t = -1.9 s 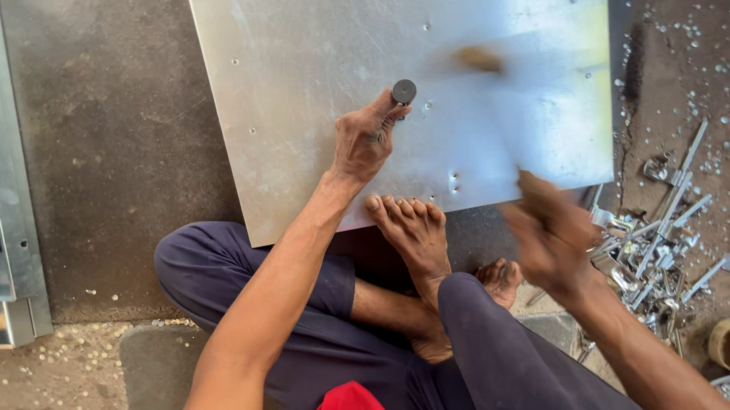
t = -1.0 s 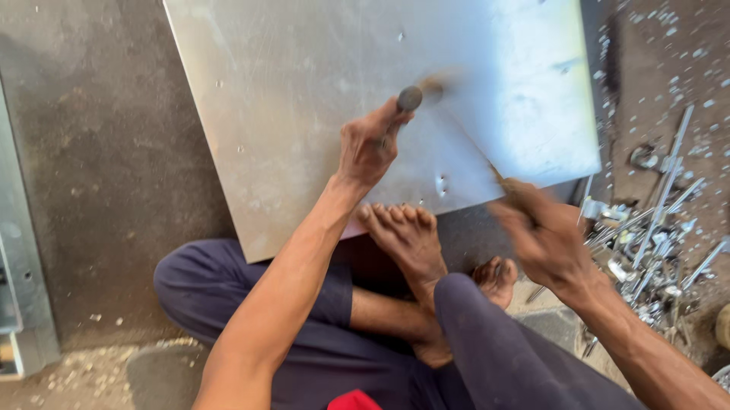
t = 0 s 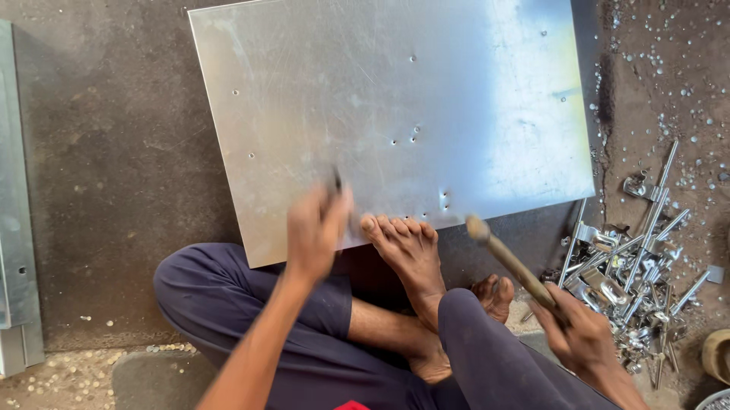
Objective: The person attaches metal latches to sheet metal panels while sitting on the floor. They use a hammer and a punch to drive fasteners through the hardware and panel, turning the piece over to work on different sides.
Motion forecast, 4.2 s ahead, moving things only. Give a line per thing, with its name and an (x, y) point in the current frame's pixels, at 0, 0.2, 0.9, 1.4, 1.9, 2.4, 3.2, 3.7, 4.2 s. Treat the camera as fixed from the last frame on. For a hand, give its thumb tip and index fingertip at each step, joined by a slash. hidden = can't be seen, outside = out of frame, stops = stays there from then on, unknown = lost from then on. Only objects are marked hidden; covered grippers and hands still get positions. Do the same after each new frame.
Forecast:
steel punch: (338, 184) (336, 258) (400, 296) stops
sliding latch bolt: hidden hidden (340, 243) (362, 248) (350, 253) (321, 256) (308, 259) stops
small curved metal bracket: hidden hidden hidden hidden hidden hidden hidden (228, 244) (415, 199)
left hand: (345, 190)/(348, 201) (348, 263)/(342, 261) (352, 244)/(329, 207) (341, 281)/(342, 253) (328, 269)/(329, 247) (305, 262)/(313, 241) (284, 270)/(286, 255) (239, 250)/(239, 238) (411, 218)/(417, 204)
right hand: (531, 300)/(540, 275) (534, 294)/(551, 274) (574, 208)/(576, 193) (559, 194)/(566, 193) (545, 191)/(559, 197) (545, 197)/(544, 200) (509, 221)/(505, 217) (492, 226)/(490, 216) (434, 221)/(429, 211)

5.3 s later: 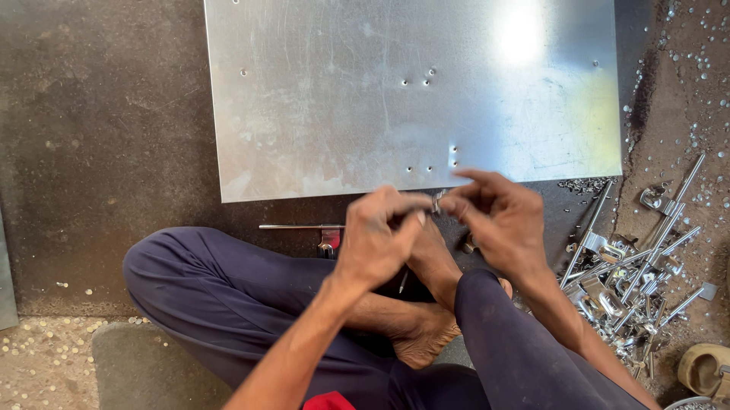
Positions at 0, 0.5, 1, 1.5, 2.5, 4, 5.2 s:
sheet metal panel: (413, 66) (413, 66) (406, 55) outside outside (348, 32) (365, 42)
wooden-handled hammer: (471, 246) (471, 246) (471, 246) (471, 246) (471, 246) (505, 252) (668, 324)
small curved metal bracket: (438, 203) (420, 172) hidden hidden hidden hidden hidden
left hand: (421, 209)/(428, 196) (407, 171)/(403, 167) (300, 217)/(286, 181) (343, 166)/(344, 154) (361, 75)/(369, 79) (385, 169)/(379, 150) (390, 182)/(369, 148)
right hand: (449, 198)/(450, 176) (437, 168)/(435, 157) (449, 170)/(455, 166) (575, 81)/(574, 71) (391, 129)/(425, 78) (469, 224)/(471, 209) (425, 200)/(431, 191)

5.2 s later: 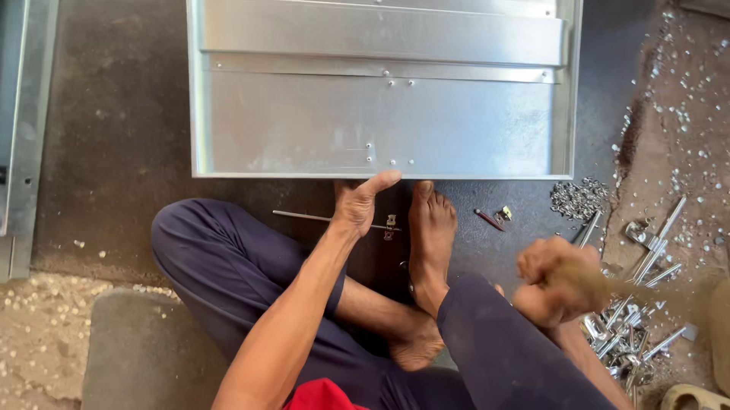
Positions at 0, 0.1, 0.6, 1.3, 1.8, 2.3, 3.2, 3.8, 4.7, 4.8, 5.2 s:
sheet metal panel: (384, 66) (377, 55) (417, 50) (435, 55) (433, 49) (461, 56) (463, 36) stops
wooden-handled hammer: (616, 290) (456, 207) (544, 101) (492, 180) (471, 188) (523, 250) (548, 275) (548, 275) (548, 275) (548, 275) hidden
small shiny latch keeper: (504, 214) (504, 214) (504, 214) (504, 214) (504, 214) (501, 209) (495, 201) (501, 187) (504, 175) (502, 174) (485, 172)
left hand: (393, 183)/(377, 155) (392, 176)/(378, 150) (399, 150)/(393, 160) (405, 163)/(392, 144) (392, 167)/(392, 158) (415, 161)/(402, 158) (494, 200)/(502, 196) (498, 192)/(496, 188) (498, 182)/(500, 181) (498, 181)/(499, 180) (483, 175)/(481, 175)
right hand: (422, 201)/(427, 193) (445, 215)/(453, 222) (499, 162)/(518, 164) (493, 239)/(484, 237) (390, 220)/(382, 196) (516, 290)/(517, 297) (570, 209)/(575, 206) (562, 216)/(564, 211) (522, 190)/(524, 184) (527, 192)/(523, 188) (495, 216)/(500, 198)

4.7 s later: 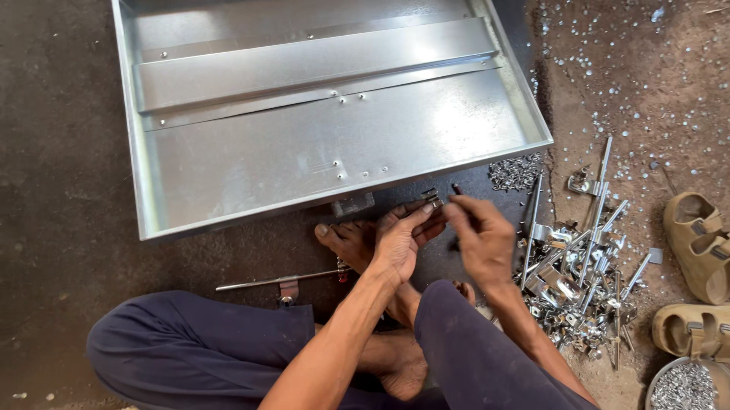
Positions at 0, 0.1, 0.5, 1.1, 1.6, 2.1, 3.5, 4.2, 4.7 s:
sheet metal panel: (325, 91) (325, 91) (325, 91) (325, 91) (325, 91) (325, 91) outside outside (332, 88)
small shiny latch keeper: (431, 197) (428, 197) (412, 199) (414, 201) (419, 204) (415, 211) (323, 8) (316, 8) hidden
left hand: (426, 207)/(429, 205) (425, 207)/(427, 204) (409, 204)/(410, 202) (410, 206)/(412, 204) (415, 214)/(417, 210) (404, 215)/(408, 208) outside outside (377, 256)/(354, 247)
right hand: (450, 210)/(452, 201) (458, 208)/(454, 203) (441, 235)/(441, 214) (454, 217)/(457, 215) (429, 216)/(430, 210) (426, 219)/(425, 210) (349, 48)/(357, 23) (346, 33)/(348, 23) (402, 180)/(392, 177)

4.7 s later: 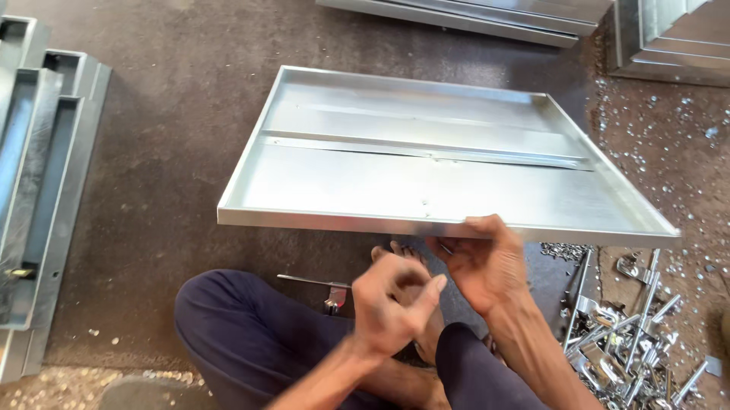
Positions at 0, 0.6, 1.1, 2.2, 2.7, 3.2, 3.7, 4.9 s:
sheet metal panel: (428, 148) (414, 173) (409, 176) (425, 183) (427, 178) (425, 180) (441, 132) (412, 155)
wooden-handled hammer: hidden hidden (522, 330) (450, 277) (615, 354) (507, 332) hidden (495, 277)
left hand: (450, 263)/(430, 257) (407, 262)/(409, 258) (414, 270)/(409, 263) (409, 279)/(415, 275) (403, 282)/(411, 279) (403, 261)/(409, 261) (402, 173)/(403, 173) (327, 228)/(309, 222)
right hand: (474, 218)/(466, 215) (463, 257)/(472, 263) (534, 376)/(551, 361) (471, 314)/(487, 337) (448, 301)/(455, 292) (533, 378)/(543, 368) (385, 257)/(388, 221) (519, 341)/(512, 326)

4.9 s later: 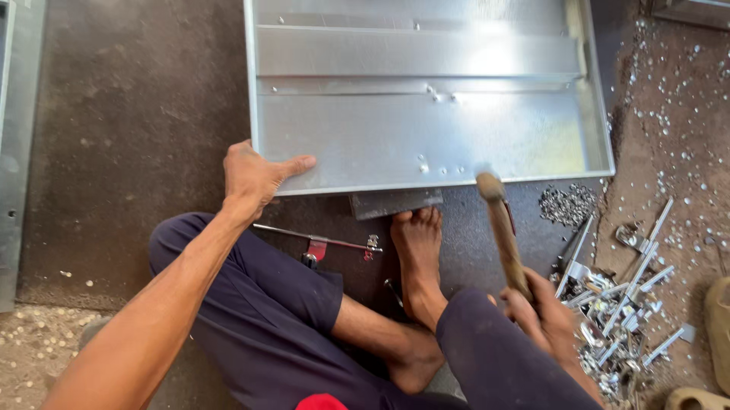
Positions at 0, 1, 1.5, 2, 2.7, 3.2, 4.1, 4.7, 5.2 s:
sheet metal panel: (422, 77) (437, 69) (431, 13) outside (438, 43) (438, 79) (431, 90) stops
wooden-handled hammer: (504, 233) (629, 302) (494, 195) (487, 189) hidden hidden hidden hidden hidden
sliding latch bolt: (317, 238) (317, 238) (317, 238) (309, 227) (300, 215) (235, 183) (405, 62) (357, 55) (357, 55)
left hand: (311, 164)/(291, 155) (316, 171)/(293, 162) (315, 202)/(333, 116) (234, 62)/outside (357, 244)/(364, 222) (270, 156)/(273, 147) (464, 93)/(470, 92) (399, 76)/(399, 70) (407, 75)/(403, 68)
right hand: (520, 303)/(514, 286) (417, 224)/(422, 216) (508, 242)/(517, 231) (455, 251)/(447, 224) (538, 234)/(502, 221) (530, 253)/(511, 257) (567, 189)/(567, 188) (478, 69)/(477, 64) (413, 63)/(416, 66)

